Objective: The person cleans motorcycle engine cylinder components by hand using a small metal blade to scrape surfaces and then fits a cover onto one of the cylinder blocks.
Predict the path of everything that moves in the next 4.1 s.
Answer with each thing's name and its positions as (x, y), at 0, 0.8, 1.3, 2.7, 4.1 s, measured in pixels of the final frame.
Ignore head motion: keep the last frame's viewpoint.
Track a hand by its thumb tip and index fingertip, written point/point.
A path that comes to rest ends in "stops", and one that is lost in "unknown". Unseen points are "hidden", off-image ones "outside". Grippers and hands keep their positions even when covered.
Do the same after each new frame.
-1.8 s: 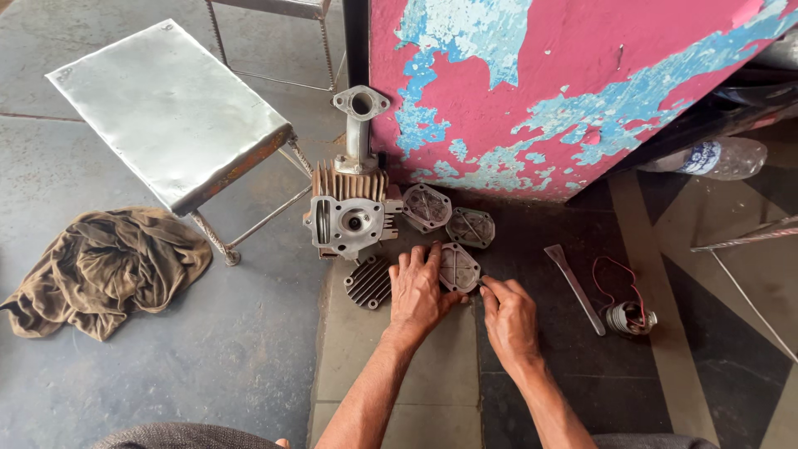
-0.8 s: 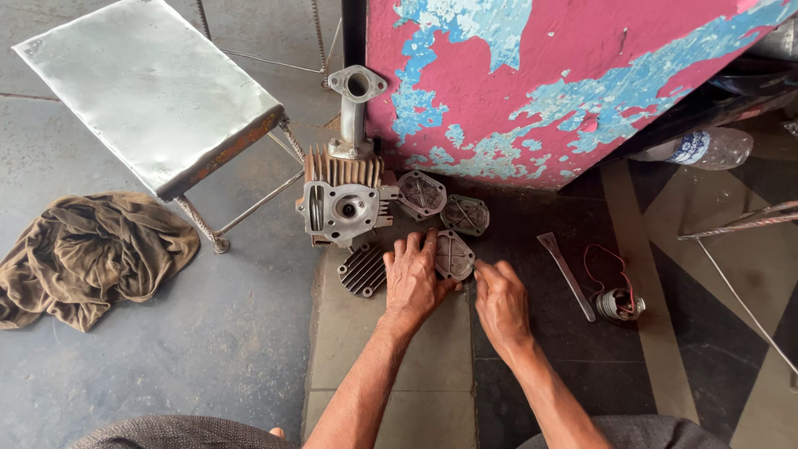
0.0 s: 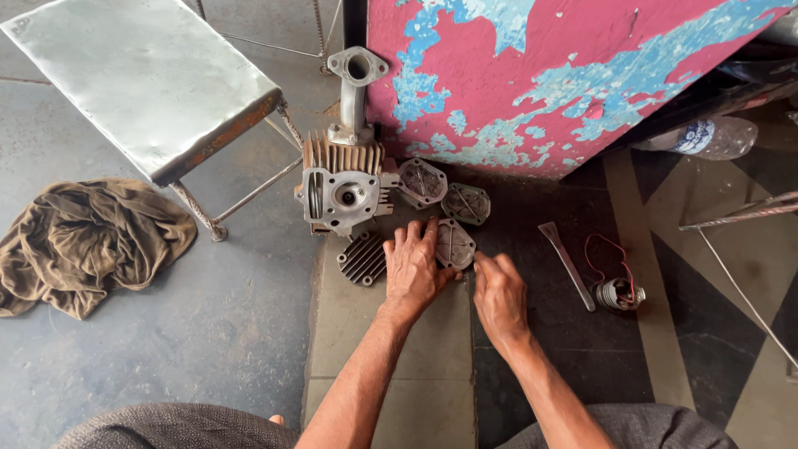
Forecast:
right hand: (480, 267)/(479, 254) (479, 255)/(478, 242) (475, 270)/(473, 254) (477, 251)/(473, 239) (475, 244)/(467, 232)

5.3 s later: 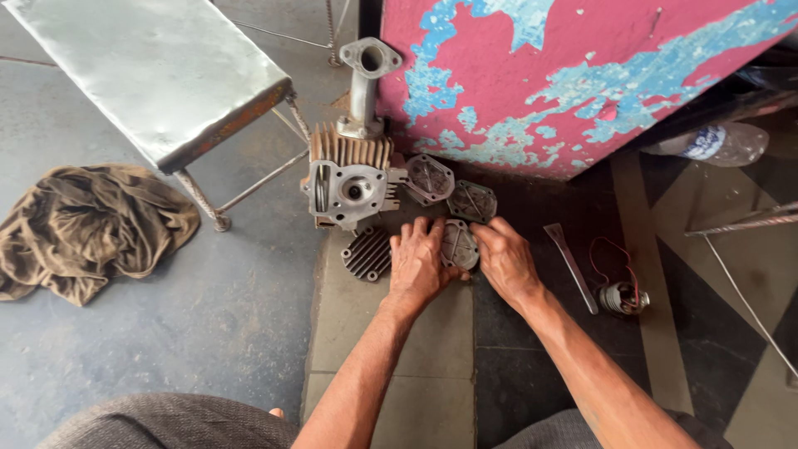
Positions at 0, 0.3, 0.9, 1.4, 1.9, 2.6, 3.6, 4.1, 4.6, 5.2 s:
right hand: (480, 238)/(473, 227) (479, 238)/(473, 227) (478, 236)/(471, 225) (487, 251)/(481, 238) (487, 254)/(480, 240) (486, 250)/(484, 239) (478, 249)/(474, 240) (475, 243)/(472, 233) (476, 243)/(472, 232) (480, 245)/(478, 237)

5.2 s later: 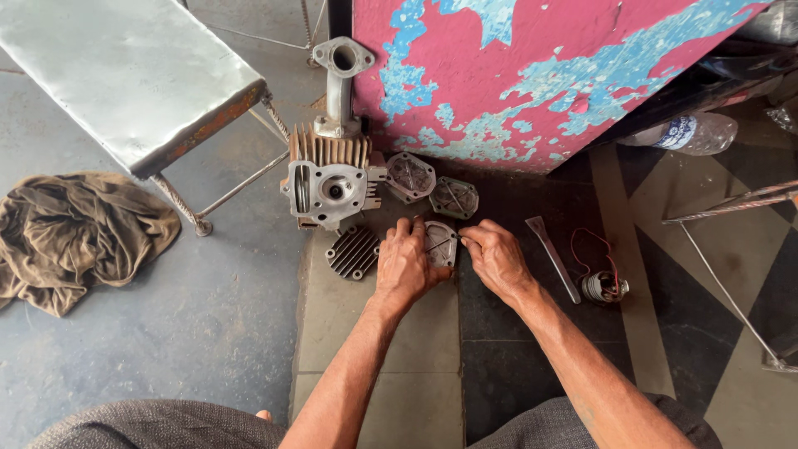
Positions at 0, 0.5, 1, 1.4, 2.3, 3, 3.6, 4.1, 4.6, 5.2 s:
small metal scraper blade: (458, 236) (493, 233) (484, 220) (472, 221) (472, 222) (474, 223) (474, 221) (475, 224) (474, 230) (481, 231)
right hand: (466, 241)/(463, 233) (501, 243)/(492, 232) (475, 224)/(470, 229) (464, 227)/(462, 228) (465, 231)/(465, 232) stops

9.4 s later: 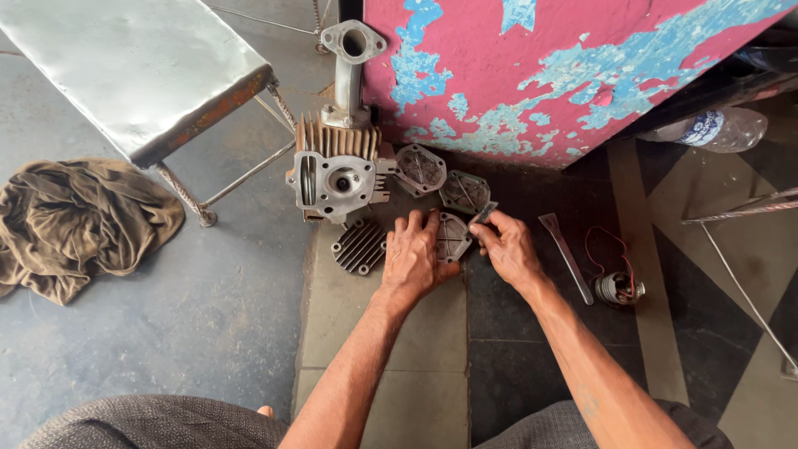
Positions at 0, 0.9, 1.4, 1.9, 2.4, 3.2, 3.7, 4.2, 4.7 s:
small metal scraper blade: (483, 216) (502, 225) (488, 208) (481, 205) (474, 205) (460, 203) (461, 201) (465, 196) (467, 194)
left hand: (452, 272)/(434, 209) (460, 273)/(434, 208) (458, 270)/(429, 210) (457, 269)/(431, 210) (457, 265)/(431, 210) (454, 264)/(431, 221) stops
right hand: (472, 228)/(471, 229) (484, 225)/(488, 225) (473, 209)/(477, 213) (463, 207)/(467, 209) (458, 209)/(465, 209) (445, 212)/(448, 212) (445, 207)/(451, 204) (451, 206)/(453, 205) (454, 202)/(457, 205)

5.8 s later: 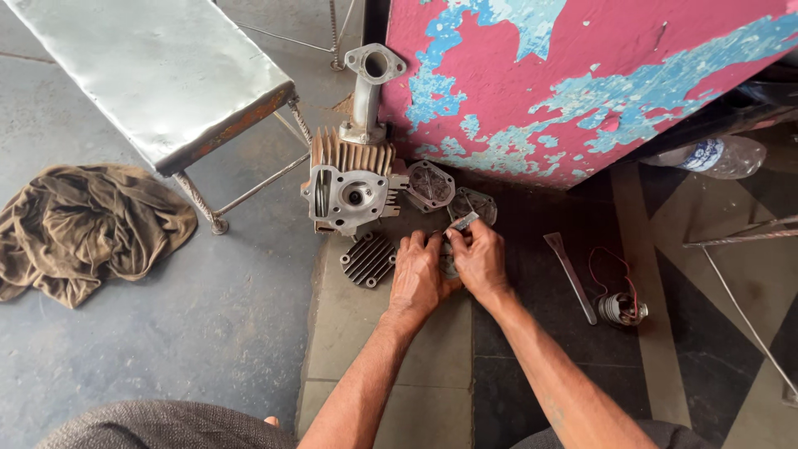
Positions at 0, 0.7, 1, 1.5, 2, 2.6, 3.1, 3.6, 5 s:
small metal scraper blade: (463, 222) (465, 222) (473, 214) (469, 212) (468, 210) (496, 213) (482, 216) (474, 213) (461, 217)
right hand: (451, 230)/(456, 228) (453, 229)/(456, 229) (462, 221)/(463, 222) (459, 220)/(462, 223) (459, 220)/(463, 223) (481, 219)/(482, 221) (466, 222)/(469, 222) (458, 219)/(464, 220) (449, 227)/(452, 224)

